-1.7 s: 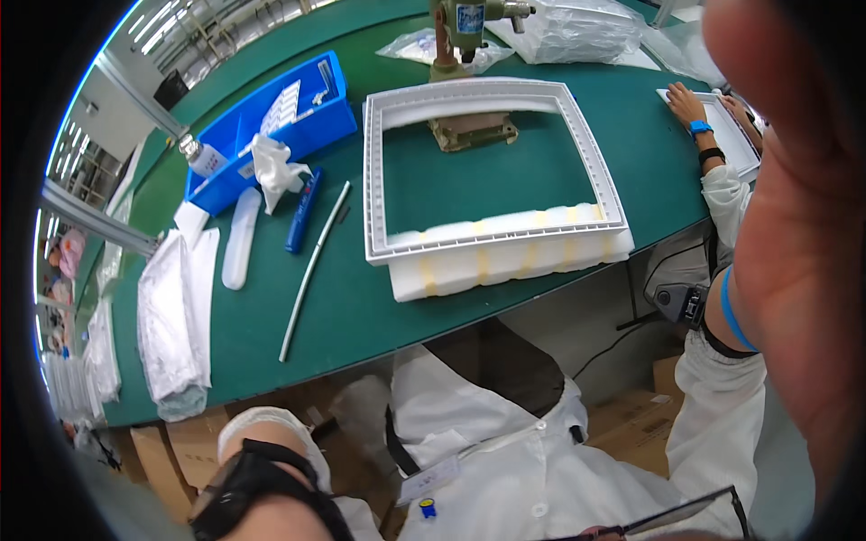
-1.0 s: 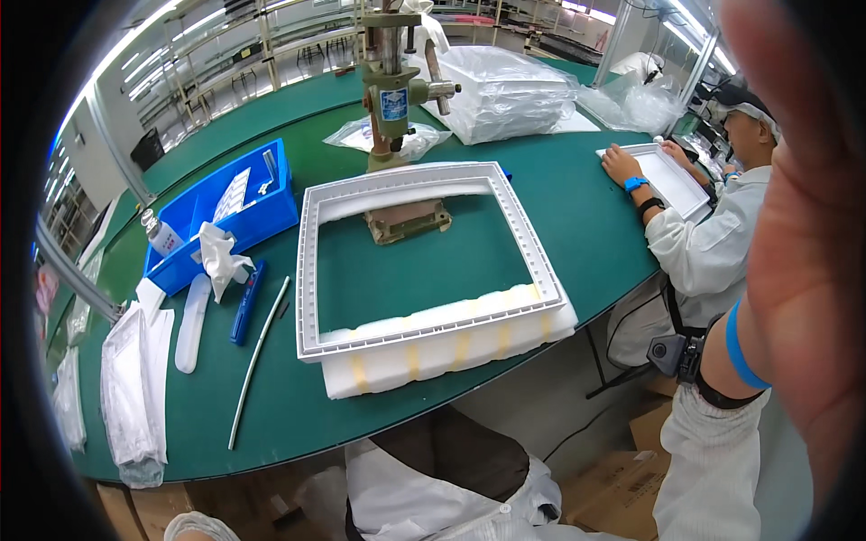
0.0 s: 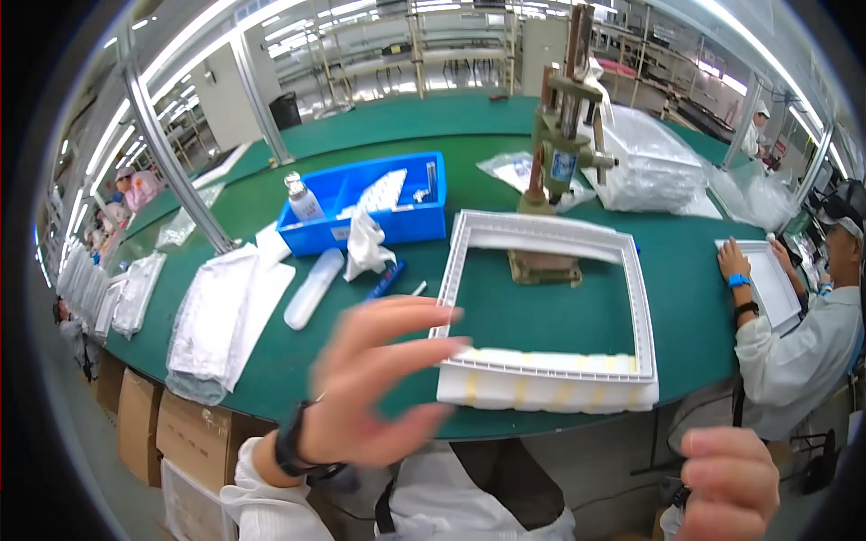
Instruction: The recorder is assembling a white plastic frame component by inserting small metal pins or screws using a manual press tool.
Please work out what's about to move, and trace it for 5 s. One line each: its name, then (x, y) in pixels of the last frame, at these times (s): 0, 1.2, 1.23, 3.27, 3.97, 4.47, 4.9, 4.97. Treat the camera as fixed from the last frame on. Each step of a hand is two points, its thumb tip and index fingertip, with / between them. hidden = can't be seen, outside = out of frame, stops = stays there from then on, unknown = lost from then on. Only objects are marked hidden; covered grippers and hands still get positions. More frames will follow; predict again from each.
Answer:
blue marker pen: (386, 280) (386, 280) (386, 280) (381, 295) (455, 294) (465, 312) (476, 319) (476, 319)
long thin white rod: (417, 291) (417, 291) (417, 291) (309, 376) (278, 368) (278, 341) stops
left hand: (421, 425)/(433, 357) (501, 391)/(516, 348) (479, 360)/(487, 326) (435, 334)/(430, 331) (405, 329)/(401, 321) (410, 339)/(403, 336) (411, 338)/(408, 330) (411, 337)/(407, 330)
right hand: (689, 523)/(695, 515) (615, 245)/(610, 213) (619, 241)/(614, 212) (376, 287)/(379, 280) (454, 301)/(429, 246) (464, 313)/(463, 307) (465, 330)/(464, 315) (464, 330)/(463, 315)

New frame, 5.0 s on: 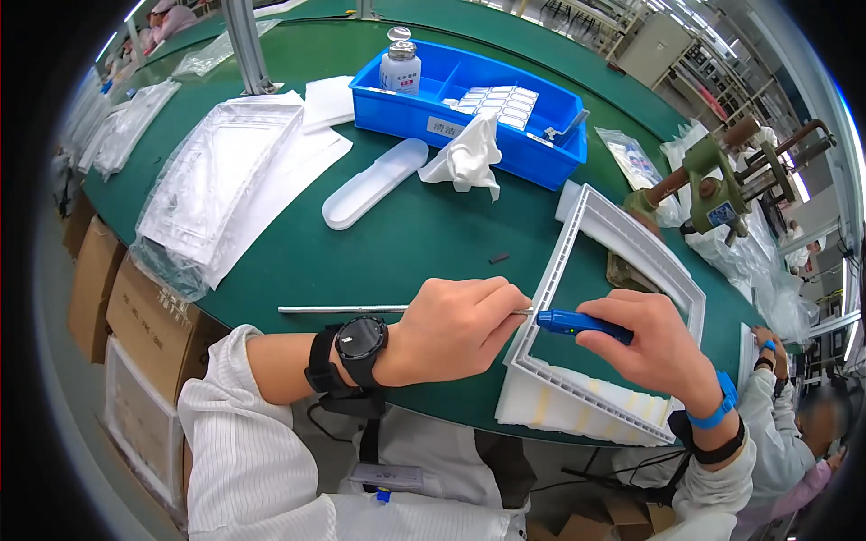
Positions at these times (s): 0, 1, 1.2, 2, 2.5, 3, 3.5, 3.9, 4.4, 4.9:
blue marker pen: (590, 326) (616, 312) stops
long thin white rod: (399, 308) (537, 498) (548, 473) hidden hidden (469, 467) (485, 471) (488, 479) (524, 479) (528, 481)
left hand: (516, 316)/(521, 309) (536, 511)/(552, 499) (537, 470)/(553, 460) (475, 466)/(477, 457) (470, 461)/(472, 453) (454, 468)/(459, 462) (454, 467)/(457, 460) (449, 478)/(450, 471) (509, 505)/(527, 498) (599, 410)/(613, 409)
right hand: (586, 340)/(586, 319) (532, 516)/(516, 484) (527, 483)/(520, 466) (482, 463)/(477, 455) (481, 462)/(477, 456) (467, 474)/(463, 463) (470, 476)/(464, 465) (459, 480)/(454, 472) stops

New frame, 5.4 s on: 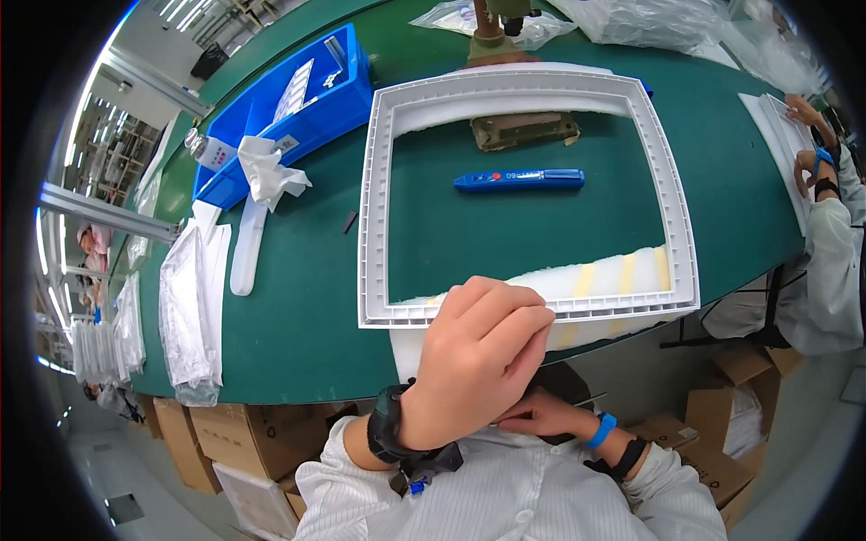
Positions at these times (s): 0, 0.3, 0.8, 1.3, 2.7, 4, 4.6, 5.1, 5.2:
left hand: (532, 323)/(545, 319) (531, 326)/(544, 320) (532, 324)/(546, 314) (525, 335)/(543, 320) (245, 427)/(306, 493) (228, 415)/(277, 498) (374, 339)/(372, 426) (343, 365)/(349, 461) (270, 426)/(320, 500)

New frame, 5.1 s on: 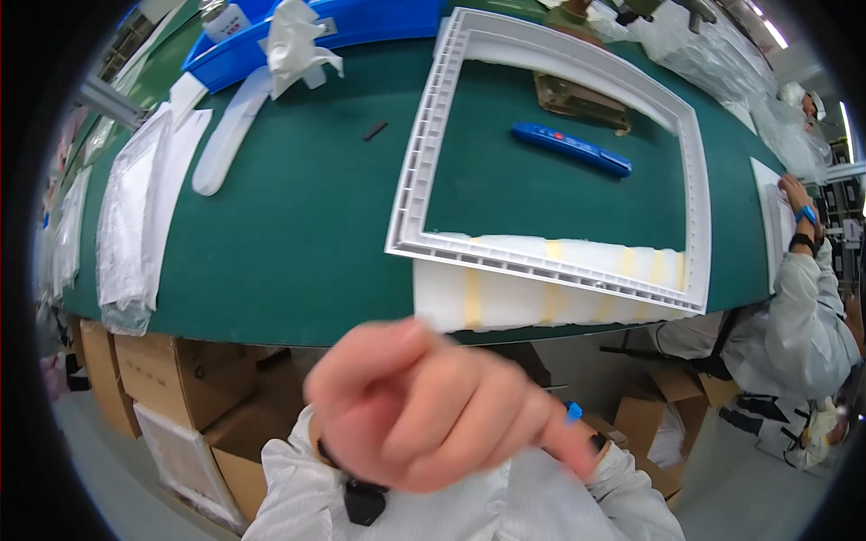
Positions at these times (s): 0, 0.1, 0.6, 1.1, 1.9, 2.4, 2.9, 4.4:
left hand: (407, 296)/(386, 448) (272, 399)/(333, 510) (215, 452)/(311, 532) (322, 286)/(329, 454) (419, 263)/(395, 396) (532, 419)/(527, 300) unknown
right hand: (470, 394)/(463, 387) (467, 396)/(459, 388) (469, 395)/(461, 387) (469, 395)/(461, 388) (472, 396)/(470, 389) (469, 392)/(460, 385) (468, 393)/(460, 385) (472, 366)/(468, 363)

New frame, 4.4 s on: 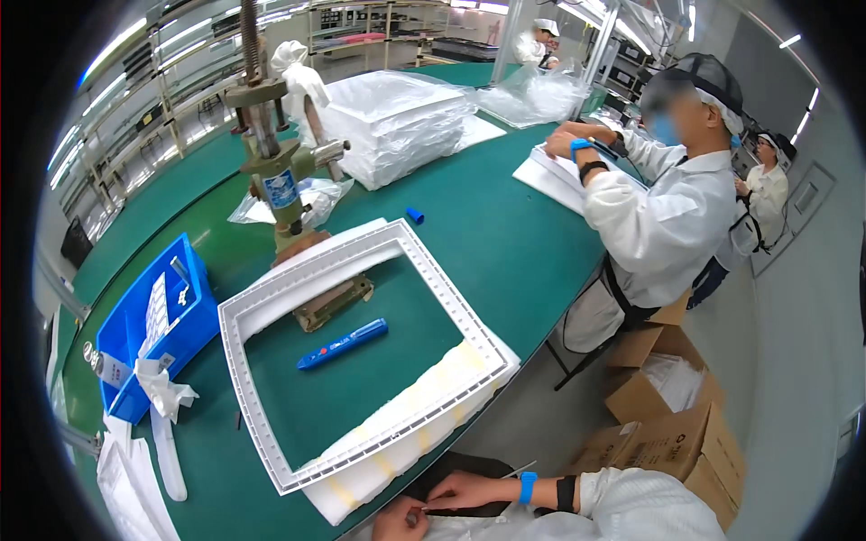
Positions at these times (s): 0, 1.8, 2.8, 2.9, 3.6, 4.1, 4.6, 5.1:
long thin white rod: (503, 477) (492, 481) hidden hidden hidden hidden hidden (462, 531)
left hand: (426, 516)/(421, 512) (431, 528)/(424, 523) (458, 520)/(451, 515) (459, 520)/(451, 515) (473, 520)/(458, 516) (452, 516)/(445, 513) outside (232, 395)/(233, 388)
right hand: (430, 506)/(430, 505) (428, 522)/(437, 522) (459, 509)/(459, 509) (459, 510)/(459, 509) (459, 518)/(469, 513) (474, 513)/(473, 515) (471, 524)/(472, 521) (465, 533)/(466, 534)

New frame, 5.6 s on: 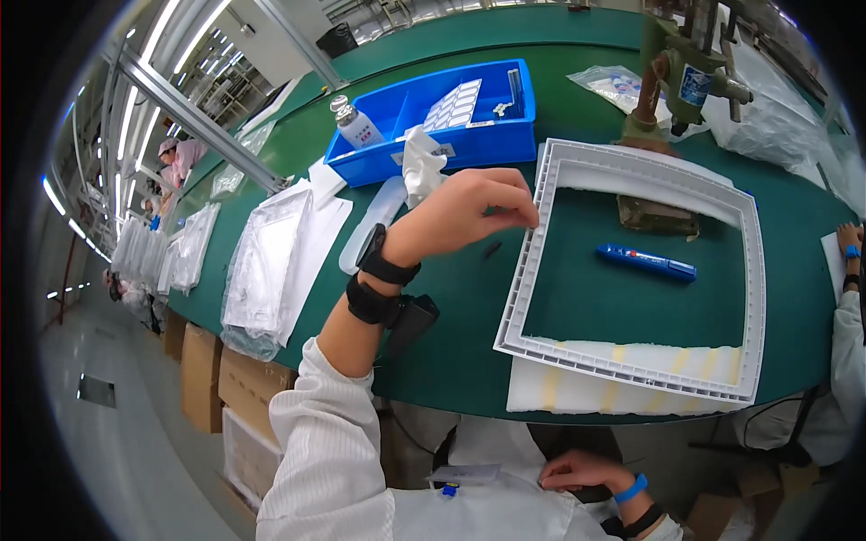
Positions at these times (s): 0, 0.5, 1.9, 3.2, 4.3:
left hand: (524, 226)/(530, 222) (521, 227)/(534, 220) (543, 220)/(548, 235) (700, 320)/(736, 286) (725, 366)/(740, 343)
right hand: (544, 484)/(542, 489) (545, 482)/(544, 488) (546, 478)/(544, 483) (742, 318)/(742, 301) (758, 352)/(762, 337)

